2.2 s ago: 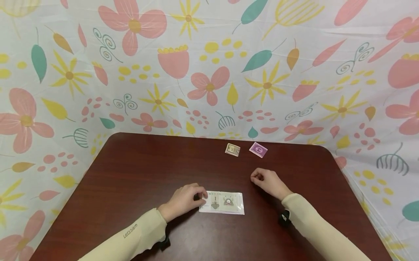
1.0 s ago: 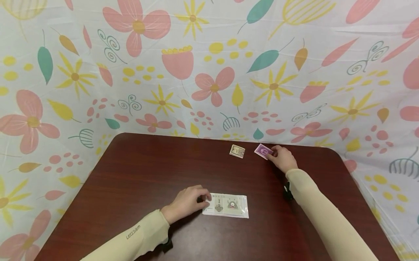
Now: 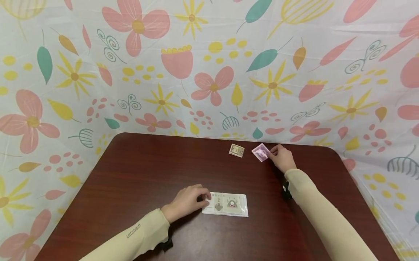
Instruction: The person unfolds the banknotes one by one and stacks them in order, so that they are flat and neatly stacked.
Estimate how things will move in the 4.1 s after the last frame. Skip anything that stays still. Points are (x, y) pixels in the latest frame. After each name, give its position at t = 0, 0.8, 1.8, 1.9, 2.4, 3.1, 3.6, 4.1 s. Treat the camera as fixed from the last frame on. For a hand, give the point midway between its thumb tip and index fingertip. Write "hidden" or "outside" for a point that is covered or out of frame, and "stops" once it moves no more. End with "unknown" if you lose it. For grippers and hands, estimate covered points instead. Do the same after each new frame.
purple banknote: (262, 152) (258, 163) (236, 184) (234, 186) (230, 192) (228, 189) (227, 189) (226, 186)
left hand: (217, 202) (216, 203) (223, 190) (225, 189) (228, 191) (228, 187) (227, 186) (225, 183)
right hand: (277, 153) (274, 163) (252, 184) (250, 186) (245, 192) (243, 190) (241, 186) (241, 184)

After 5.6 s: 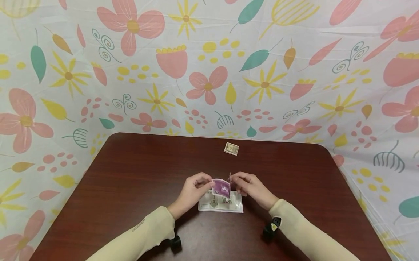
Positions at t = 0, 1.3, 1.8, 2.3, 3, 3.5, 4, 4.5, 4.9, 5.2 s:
purple banknote: (223, 187) (220, 191) (220, 198) stops
left hand: (220, 183) (211, 188) (212, 196) stops
right hand: (238, 179) (243, 192) (241, 199) (240, 201) (241, 198) (244, 177) (246, 157) (244, 149) stops

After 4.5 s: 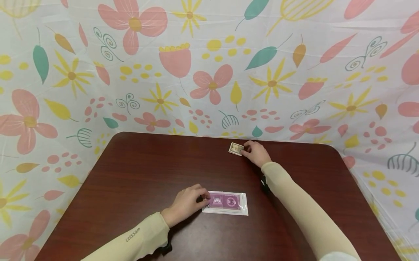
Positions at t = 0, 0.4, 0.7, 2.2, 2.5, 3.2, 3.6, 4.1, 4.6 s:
beige banknote: (236, 149) (237, 149) (237, 150) (231, 176) (227, 182) (223, 184) stops
left hand: (216, 201) (216, 201) (216, 201) (217, 198) (221, 186) (222, 184) (222, 185) (224, 180) (223, 177)
right hand: (249, 149) (248, 150) (248, 151) (247, 174) (242, 179) (238, 184) (238, 183) (238, 184) (236, 187)

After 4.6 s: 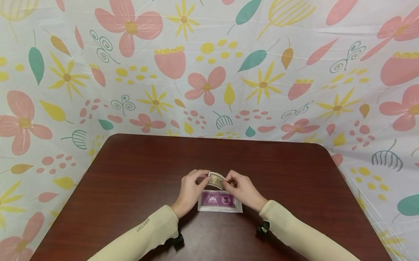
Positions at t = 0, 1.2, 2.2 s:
left hand: (217, 175) (218, 182) (209, 184)
right hand: (231, 185) (234, 175) (240, 185)

